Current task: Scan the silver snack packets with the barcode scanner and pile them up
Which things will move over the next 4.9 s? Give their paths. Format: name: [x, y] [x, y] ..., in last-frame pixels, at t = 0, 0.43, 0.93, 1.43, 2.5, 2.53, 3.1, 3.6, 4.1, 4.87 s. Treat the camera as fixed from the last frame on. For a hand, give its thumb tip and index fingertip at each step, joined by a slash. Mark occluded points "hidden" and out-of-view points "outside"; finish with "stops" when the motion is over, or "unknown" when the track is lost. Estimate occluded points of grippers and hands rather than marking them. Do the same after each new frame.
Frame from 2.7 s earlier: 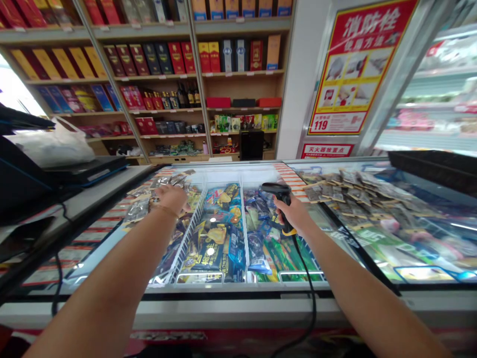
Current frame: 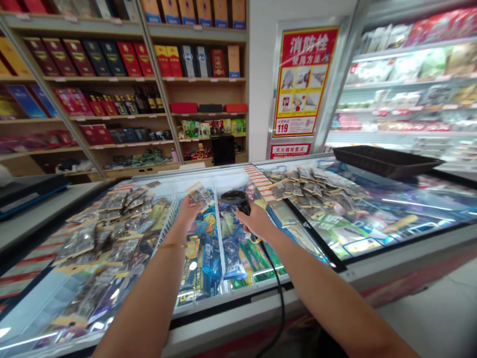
black corded barcode scanner: [241, 205] [300, 190] [365, 179] [313, 180] [248, 202] [248, 202] [252, 201] [254, 199] [250, 200] [244, 206]
silver snack packet: [199, 195] [235, 186] hidden hidden hidden hidden hidden hidden hidden hidden
silver snack packet: hidden hidden hidden hidden hidden hidden [159, 225] [199, 198] [214, 190] [216, 192]
left hand: [206, 203]/[199, 197] [237, 188]/[225, 183] unknown
right hand: [235, 214]/[240, 213] [290, 194]/[296, 196] [350, 182]/[356, 184] [301, 183]/[308, 186] [240, 207]/[245, 207] [240, 207]/[245, 207] [243, 207]/[248, 207] [245, 203]/[251, 204] [242, 208]/[248, 208] [238, 215]/[243, 216]

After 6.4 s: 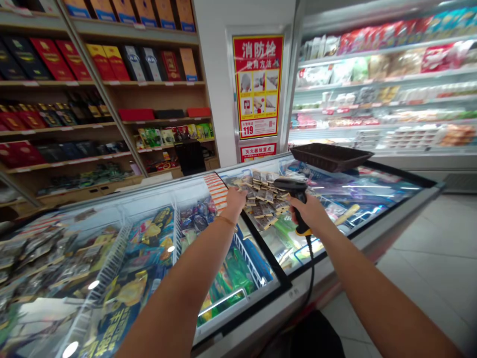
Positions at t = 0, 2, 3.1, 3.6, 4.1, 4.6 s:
black corded barcode scanner: [297, 194] [181, 241] [174, 245] [196, 226] [293, 199] [295, 198]
silver snack packet: hidden hidden [145, 221] [160, 220] [209, 200] [247, 184]
right hand: [285, 199]/[291, 201] [171, 254]/[180, 251] [165, 261]/[172, 259] [188, 237]/[195, 237] [282, 204]/[288, 206] [284, 204]/[289, 205]

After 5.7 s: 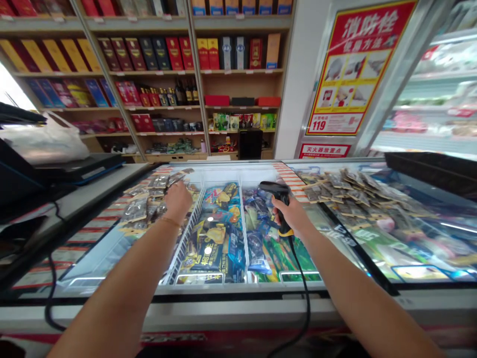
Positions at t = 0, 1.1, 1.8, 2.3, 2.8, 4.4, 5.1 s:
black corded barcode scanner: [280, 197] [287, 193] [277, 199] [272, 204] [271, 203] [390, 190] [288, 193]
silver snack packet: [176, 181] [251, 198] [239, 184] [238, 183] [237, 183] hidden hidden
left hand: [188, 193]/[183, 187] [257, 204]/[252, 206] [238, 187]/[235, 182] unknown
right hand: [269, 200]/[276, 201] [275, 195]/[282, 198] [268, 204]/[274, 205] [264, 211]/[268, 213] [264, 210]/[269, 212] [373, 191]/[381, 195] [277, 196]/[283, 197]

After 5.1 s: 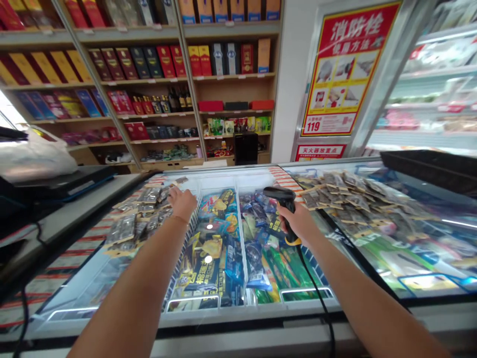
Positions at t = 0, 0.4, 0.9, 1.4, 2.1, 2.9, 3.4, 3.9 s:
black corded barcode scanner: [285, 203] [284, 206] [292, 204] [293, 208] [279, 214] [281, 214] [361, 203] [430, 201]
silver snack packet: [167, 192] [171, 189] [222, 196] [249, 216] [236, 193] [234, 193] [290, 182] [349, 173]
left hand: [195, 197]/[190, 196] [190, 195]/[187, 196] [234, 198]/[229, 203] [253, 217]/[243, 216] [238, 199]/[230, 190] [236, 197]/[227, 188] [283, 184]/[277, 177] [338, 171]/[337, 165]
right hand: [273, 207]/[279, 207] [274, 211]/[280, 212] [281, 209]/[288, 211] [282, 211]/[288, 213] [272, 223]/[276, 225] [272, 221]/[279, 223] [346, 204]/[353, 209] [408, 202]/[417, 206]

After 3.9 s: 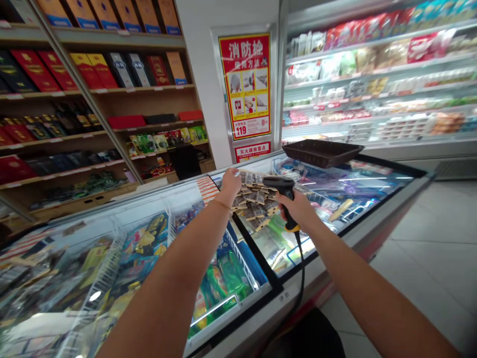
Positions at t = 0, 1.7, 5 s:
black corded barcode scanner: [285, 191] [180, 235] [218, 205]
left hand: [241, 176]/[239, 172] [109, 225]/[102, 222] [177, 208]/[174, 203]
right hand: [274, 196]/[280, 197] [169, 243]/[179, 242] [208, 210]/[216, 211]

